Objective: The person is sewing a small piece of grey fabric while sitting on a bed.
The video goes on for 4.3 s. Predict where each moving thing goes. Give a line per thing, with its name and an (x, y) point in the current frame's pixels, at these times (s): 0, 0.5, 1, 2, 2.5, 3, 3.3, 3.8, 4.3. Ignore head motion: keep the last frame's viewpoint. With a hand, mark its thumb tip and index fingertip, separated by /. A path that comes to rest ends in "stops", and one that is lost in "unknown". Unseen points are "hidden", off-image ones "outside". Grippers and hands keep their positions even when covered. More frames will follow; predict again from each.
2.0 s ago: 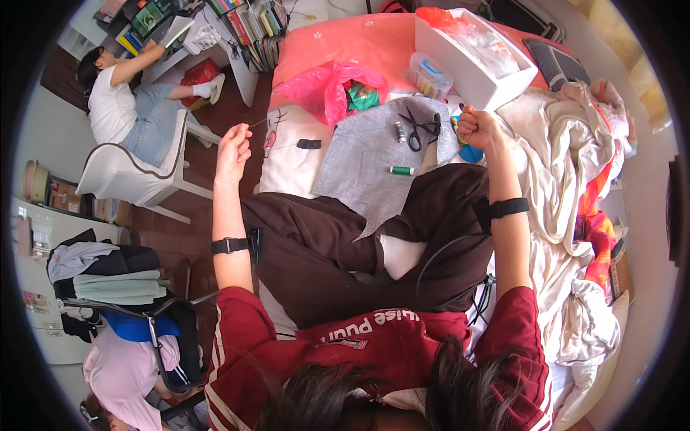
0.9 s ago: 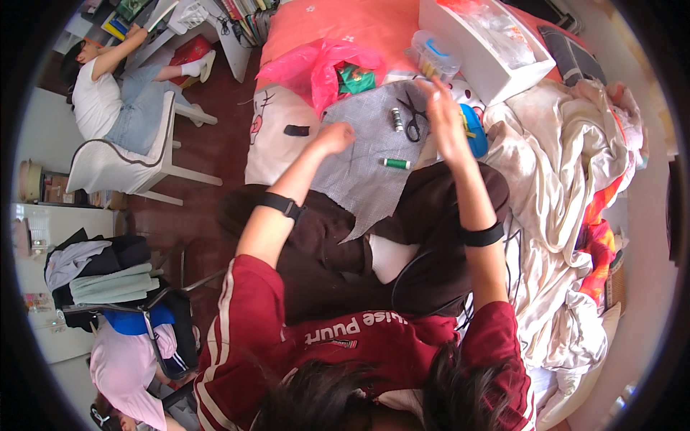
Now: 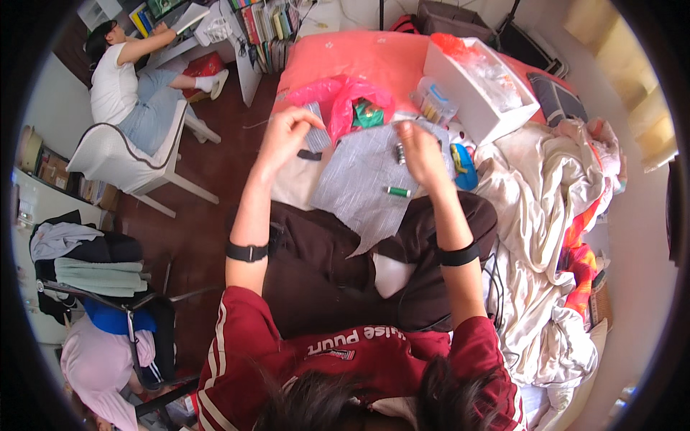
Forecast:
small grey fabric strip: (316, 127) (355, 155) (344, 150) (365, 141) (363, 138) (364, 144) stops
left hand: (311, 134)/(324, 135) (365, 163)/(364, 155) (356, 148)/(356, 145) (368, 160)/(371, 133) (364, 153)/(366, 129) (363, 159)/(366, 136) stops
right hand: (392, 133)/(396, 145) (374, 159)/(382, 164) (369, 152)/(373, 148) (375, 166)/(383, 163) (371, 166)/(377, 164) (371, 168)/(375, 164) (371, 171)/(375, 165) (371, 172)/(378, 168) (371, 171)/(372, 165)

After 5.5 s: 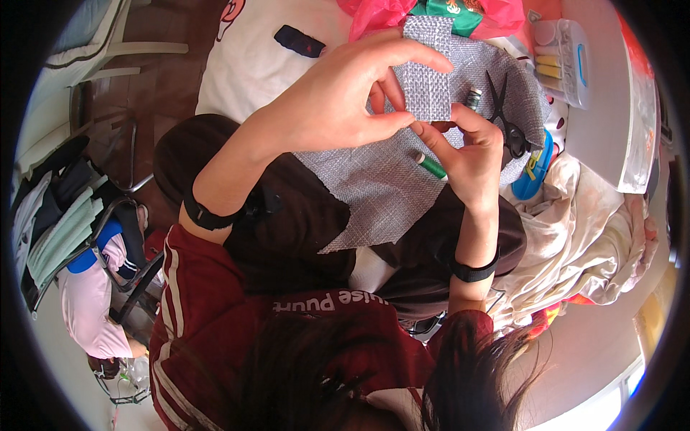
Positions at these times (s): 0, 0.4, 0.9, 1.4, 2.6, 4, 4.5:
small grey fabric strip: (427, 72) (427, 76) (429, 77) (429, 77) (421, 51) (390, 7) (367, 0)
left hand: (401, 116)/(442, 68) (401, 122)/(442, 74) (402, 120)/(442, 73) (404, 120)/(442, 74) (407, 102)/(427, 92) (379, 51)/(399, 43) (360, 41)/(376, 32)
right hand: (414, 129)/(426, 123) (413, 131)/(424, 122) (413, 133)/(428, 124) (413, 130)/(428, 116) (443, 142)/(449, 137) outside outside

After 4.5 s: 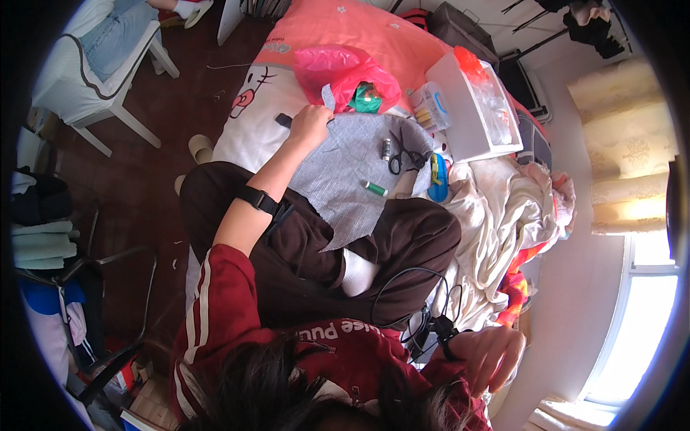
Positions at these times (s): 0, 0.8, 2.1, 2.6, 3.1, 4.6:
small grey fabric strip: (328, 99) (360, 124) (363, 121) (365, 123) (368, 123) (374, 125)
left hand: (324, 123)/(331, 117) (358, 151)/(366, 141) (358, 144)/(372, 133) (360, 146)/(375, 135) (364, 149)/(376, 138) (371, 154)/(383, 141)
right hand: (504, 382)/(493, 389) (402, 158)/(398, 156) (375, 150)/(381, 145) (375, 151)/(380, 147) (387, 147)/(391, 137) (383, 153)/(389, 150)

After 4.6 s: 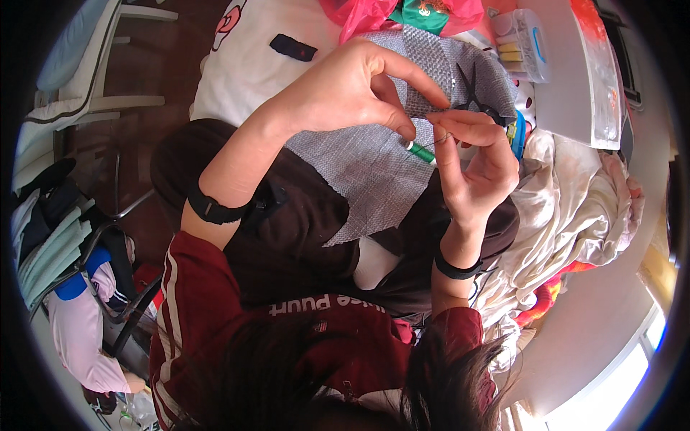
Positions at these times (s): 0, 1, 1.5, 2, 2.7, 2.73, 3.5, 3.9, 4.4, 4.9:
small grey fabric strip: (425, 71) (424, 69) (433, 71) (408, 66) (416, 66) (421, 64) (428, 79) (408, 65) (406, 121) (406, 132)
left hand: (412, 129)/(439, 105) (409, 126)/(438, 105) (411, 128)/(441, 104) (393, 110)/(417, 88) (407, 99)/(432, 101) (408, 99)/(432, 100) (407, 110)/(432, 97) (395, 103)/(414, 94) (390, 161)/(405, 150) (397, 175)/(409, 160)
right hand: (436, 129)/(448, 129) (419, 131)/(426, 121) (500, 123)/(495, 111) outside (490, 129)/(480, 113) (487, 99)/(480, 84) (402, 123)/(415, 107) (386, 113)/(398, 99) (387, 171)/(395, 149) (398, 180)/(407, 155)

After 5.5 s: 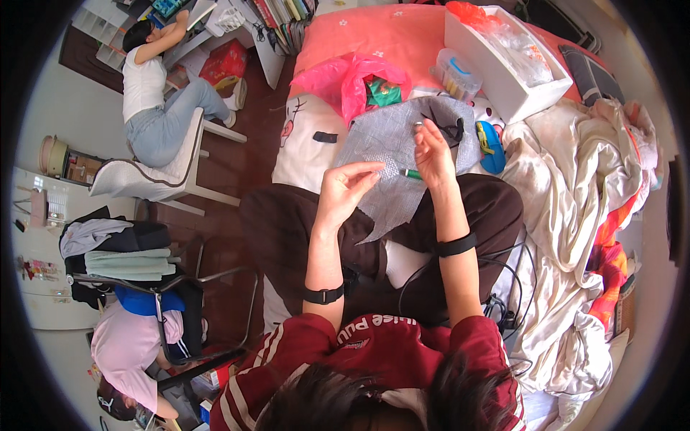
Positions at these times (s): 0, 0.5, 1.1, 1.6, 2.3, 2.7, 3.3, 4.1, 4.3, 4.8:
small grey fabric strip: (379, 165) (352, 161) (351, 179) (307, 205) (317, 178) (348, 152) (350, 144) (368, 138) (374, 141) (380, 142)
sewing needle with thread: (416, 124) (456, 118) (457, 128) hidden hidden hidden hidden hidden hidden hidden
left hand: (376, 178)/(380, 168) (354, 177)/(358, 166) (346, 194)/(354, 183) (304, 222)/(314, 212) (323, 210)/(326, 190) (351, 185)/(356, 169) (359, 163)/(359, 135) (359, 191)/(364, 142) (362, 197)/(370, 147) (374, 199)/(381, 147)
right hand: (429, 130)/(429, 123) (451, 130)/(453, 129) (449, 139)/(447, 137) (457, 139)/(454, 137) (455, 135)/(456, 133) (438, 162)/(442, 159) (417, 144)/(425, 138) (395, 154)/(387, 140) (396, 165)/(390, 154) (397, 192)/(397, 176)

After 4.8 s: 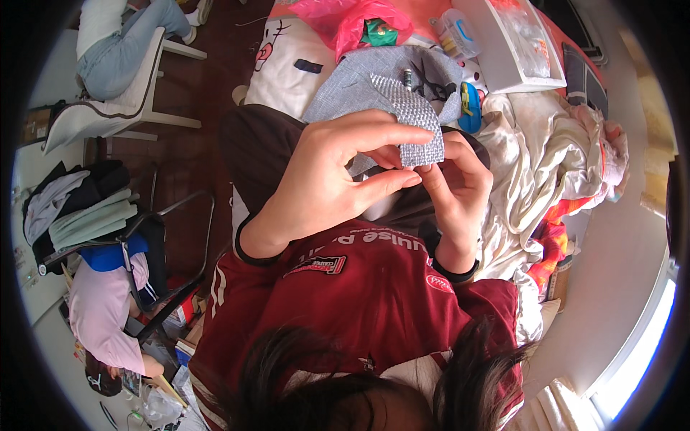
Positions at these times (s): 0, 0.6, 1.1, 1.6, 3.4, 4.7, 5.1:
left hand: (406, 175)/(428, 137) (397, 153)/(421, 139) (401, 162)/(427, 150) (402, 169)/(427, 146) (405, 178)/(428, 145) stops
right hand: (416, 164)/(418, 150) (420, 178)/(399, 166) (412, 155)/(410, 152) (420, 146)/(415, 139) unknown

